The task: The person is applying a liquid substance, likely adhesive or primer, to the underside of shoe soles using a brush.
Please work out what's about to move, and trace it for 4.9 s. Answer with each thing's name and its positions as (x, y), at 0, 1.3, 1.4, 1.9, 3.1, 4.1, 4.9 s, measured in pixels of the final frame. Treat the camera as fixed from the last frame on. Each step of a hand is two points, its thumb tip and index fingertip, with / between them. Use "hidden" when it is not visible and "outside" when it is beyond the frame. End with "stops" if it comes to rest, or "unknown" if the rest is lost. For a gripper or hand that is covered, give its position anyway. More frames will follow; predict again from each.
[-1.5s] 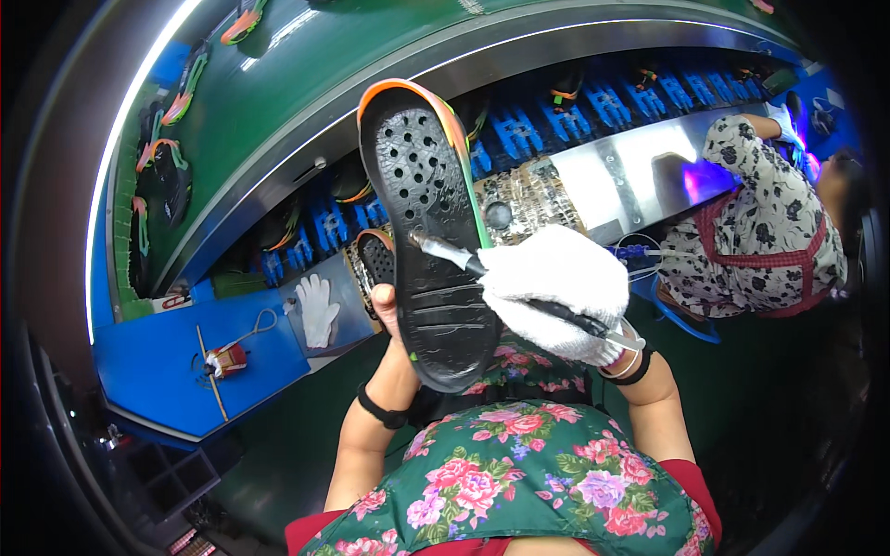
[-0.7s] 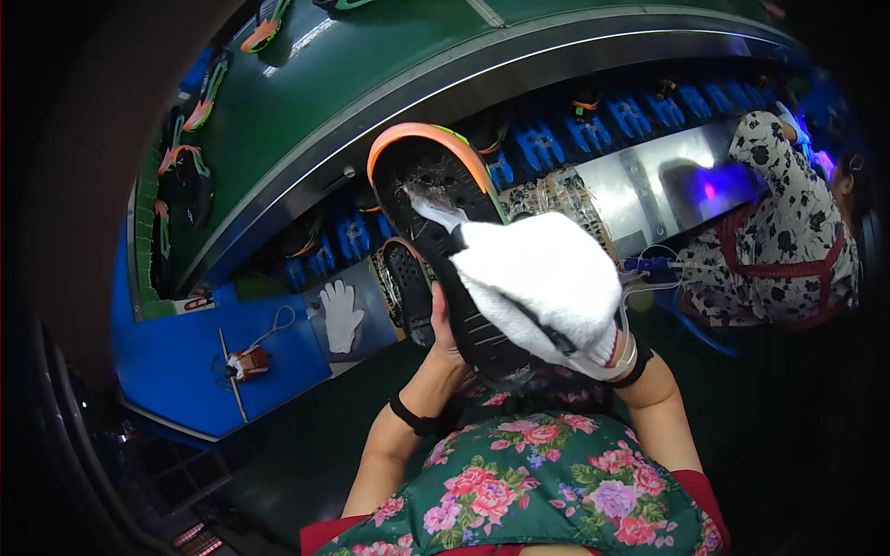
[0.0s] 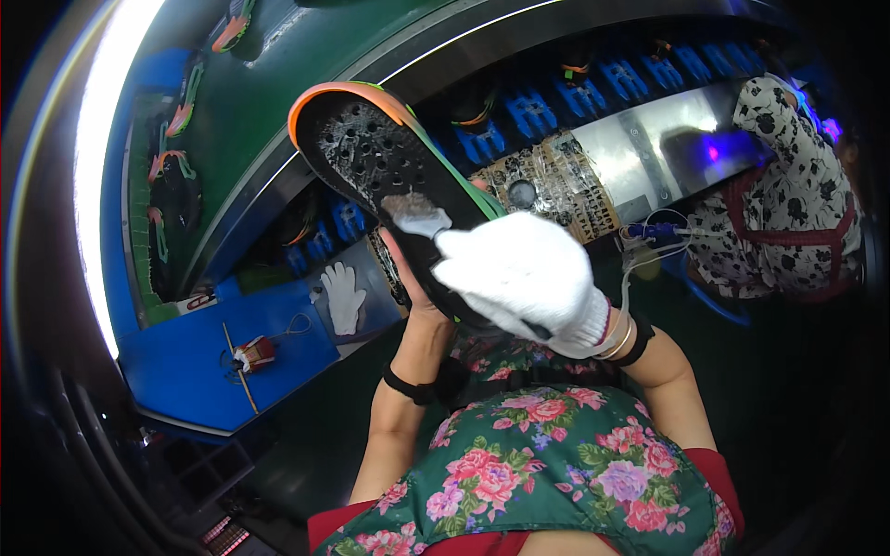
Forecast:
black shoe sole with orange and green trim: (399, 195) (370, 194) (372, 194) (421, 185) (424, 177) hidden (218, 118)
black shoe sole with orange and green trim: (239, 25) (239, 25) (239, 25) hidden hidden hidden (310, 64)
glue brush with feed tube: (452, 236) (457, 306) (458, 334) (462, 300) (460, 278) (517, 227) (564, 224)
left hand: (362, 233)/(444, 176) (314, 234)/(402, 148) (318, 232)/(406, 152) (329, 219)/(454, 160) (365, 198)/(445, 166) (231, 145)/(268, 103) (263, 148)/(277, 139)
right hand: (471, 285)/(450, 268) (476, 331)/(463, 324) (480, 348)/(469, 332) (479, 337)/(461, 322) (483, 299)/(472, 286) (531, 235)/(524, 219) (576, 231)/(570, 213)

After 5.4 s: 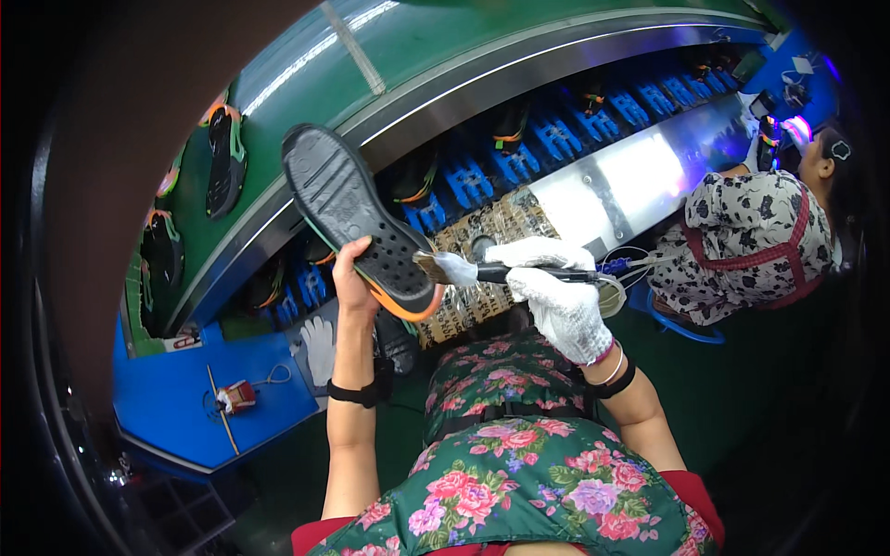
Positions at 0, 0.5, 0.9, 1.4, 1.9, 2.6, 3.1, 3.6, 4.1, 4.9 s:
black shoe sole with orange and green trim: (356, 222) (427, 291) (438, 313) (425, 315) (421, 288) (430, 287) (404, 277) (403, 265) (398, 258) (380, 248)
glue brush with feed tube: (489, 272) (446, 273) (434, 264) (407, 348) (427, 286) (435, 336) (446, 329) (447, 343) (461, 339) (464, 340)
left hand: (358, 242)/(375, 229) (353, 292)/(420, 250) (377, 320)/(451, 274) (373, 314)/(449, 284) (376, 298)/(441, 273) (372, 302)/(456, 290) (324, 290)/(433, 269) (319, 288)/(420, 256) (295, 287)/(411, 249) (281, 284)/(399, 238)
right hand: (512, 280)/(501, 258) (474, 314)/(459, 288) (453, 332)/(425, 304) (432, 373)/(412, 363) (442, 333)/(421, 316) (446, 365)/(430, 349) (456, 362)/(450, 346) (467, 364)/(461, 353) (475, 362)/(470, 347) (479, 365)/(474, 348)

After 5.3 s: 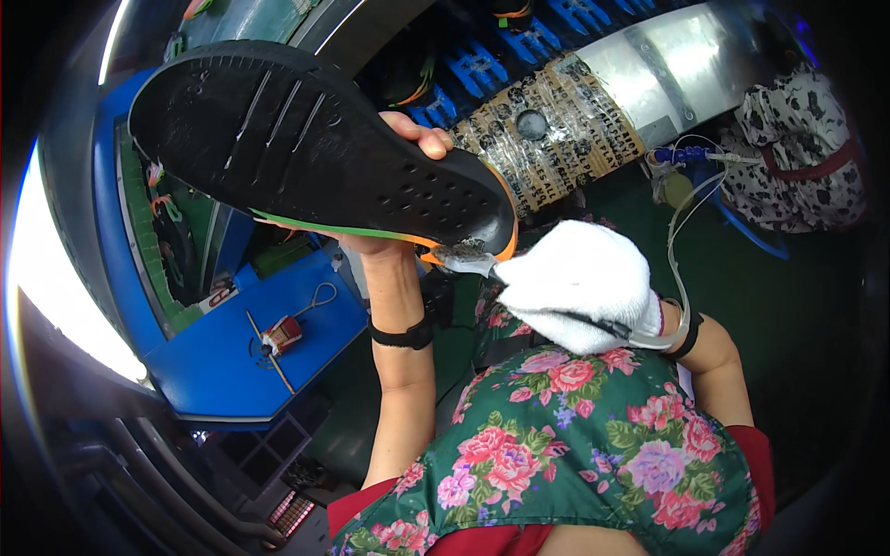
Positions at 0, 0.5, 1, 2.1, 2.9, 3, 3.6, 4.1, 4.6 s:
black shoe sole with orange and green trim: (328, 156) (346, 149) (346, 152) (430, 135) (505, 152) (509, 155) (488, 170) (465, 161) (455, 163)
glue brush with feed tube: (498, 271) (495, 274) (512, 255) (494, 273) (497, 304) (490, 275) (508, 153) (498, 213) (442, 136)
left hand: (257, 240)/(390, 124) (270, 223)/(410, 122) (269, 223)/(407, 123) (286, 161)/(456, 81) (428, 90)/(506, 126) (439, 90)/(510, 133) (447, 159)/(498, 146) (376, 215)/(441, 172) (394, 207)/(471, 146)
right hand: (516, 307)/(503, 298) (514, 314)/(497, 306) (533, 287)/(522, 271) (520, 298)/(506, 290) (528, 314)/(510, 309) (528, 307)/(510, 300) (535, 178)/(521, 151) (529, 247)/(521, 236) (507, 215)/(452, 180)

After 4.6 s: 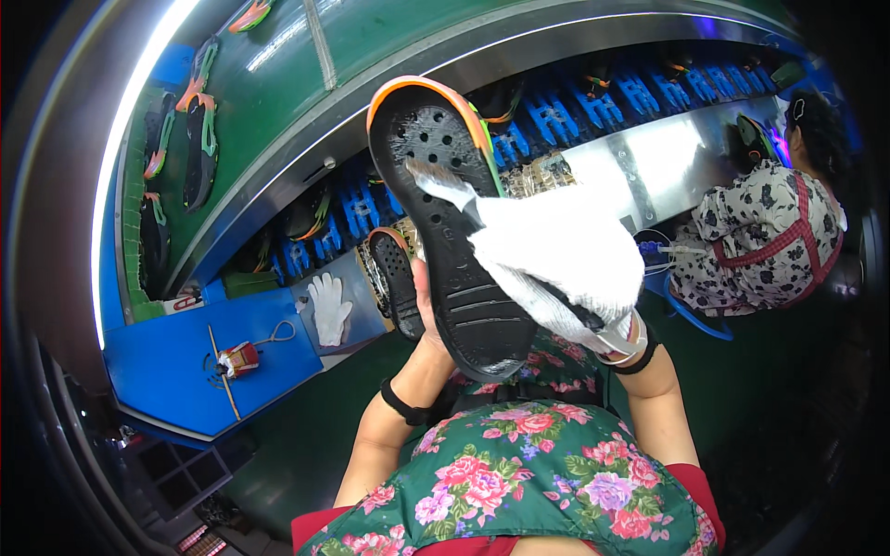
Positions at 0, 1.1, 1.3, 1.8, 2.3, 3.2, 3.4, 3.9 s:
black shoe sole with orange and green trim: (452, 234) (411, 202) (397, 200) (384, 184) (367, 193) (424, 182) (447, 189) (482, 189)
glue brush with feed tube: (476, 208) (465, 218) (452, 235) (437, 290) (460, 273) (458, 323) (464, 284) (460, 311)
left hand: (391, 260)/(468, 222) (364, 236)/(449, 184) (354, 228)/(432, 169) (338, 213)/(429, 147) (320, 222)/(408, 144) (335, 191)/(456, 161) (362, 175)/(468, 168) (400, 167)/(465, 176)
right hand: (507, 277)/(480, 241) (473, 274)/(461, 249) (464, 295)/(450, 270) (458, 319)/(442, 299) (472, 319)/(464, 304) (484, 338)/(473, 326) (484, 321)/(466, 308) (487, 348)/(459, 341)

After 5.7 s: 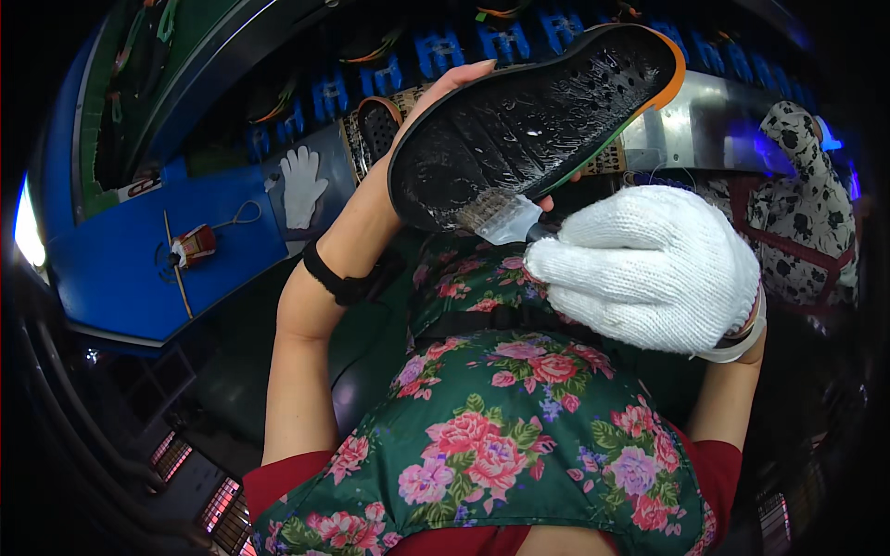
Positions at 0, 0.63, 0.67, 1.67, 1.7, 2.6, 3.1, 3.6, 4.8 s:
black shoe sole with orange and green trim: (526, 132) (535, 125) (533, 124) (507, 63) (513, 60) (523, 59) (490, 89) outside outside
glue brush with feed tube: (540, 231) (526, 189) (524, 194) (550, 150) (548, 149) (559, 159) (528, 171) (558, 118) (609, 150)
left hand: (479, 59)/(564, 95) (477, 58)/(521, 79) (478, 58)/(521, 78) (461, 36)/(544, 46) (454, 35)/(550, 46) (425, 48)/(537, 46) (386, 90)/(504, 80) (172, 15)/outside outside
right hand: (576, 305)/(538, 277) (558, 248)/(556, 229) (554, 248)/(554, 229) (587, 162)/(573, 131) (582, 164)/(569, 134) (586, 178)/(576, 153) (546, 192)/(542, 174) (583, 138)/(574, 113) (630, 164)/(627, 144)

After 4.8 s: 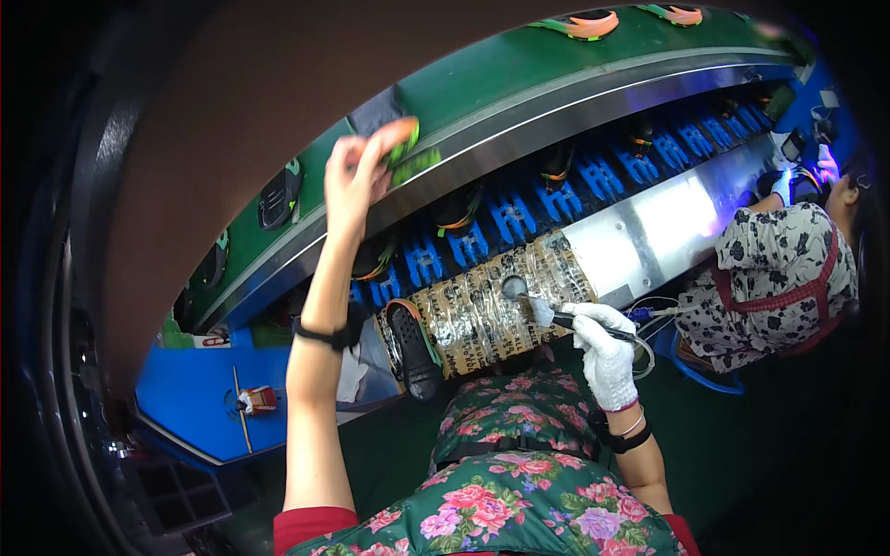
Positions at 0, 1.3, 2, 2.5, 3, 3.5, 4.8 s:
black shoe sole with orange and green trim: (385, 128) (471, 311) (462, 307) (458, 311) (451, 310) (446, 301) (414, 275)
glue brush with feed tube: (563, 318) (472, 252) (436, 331) (467, 299) (455, 354) (474, 355) (480, 364)
left hand: (373, 147)/(375, 147) (403, 322)/(467, 281) (418, 333)/(482, 304) (415, 331)/(483, 309) (401, 332)/(468, 316) (383, 321)/(493, 313) (346, 302)/(457, 278)
right hand: (581, 323)/(576, 308) (501, 325)/(485, 301) (468, 368)/(438, 345) (476, 352)/(456, 327) (480, 381)/(466, 368) (483, 383)/(473, 367) (501, 385)/(500, 374)

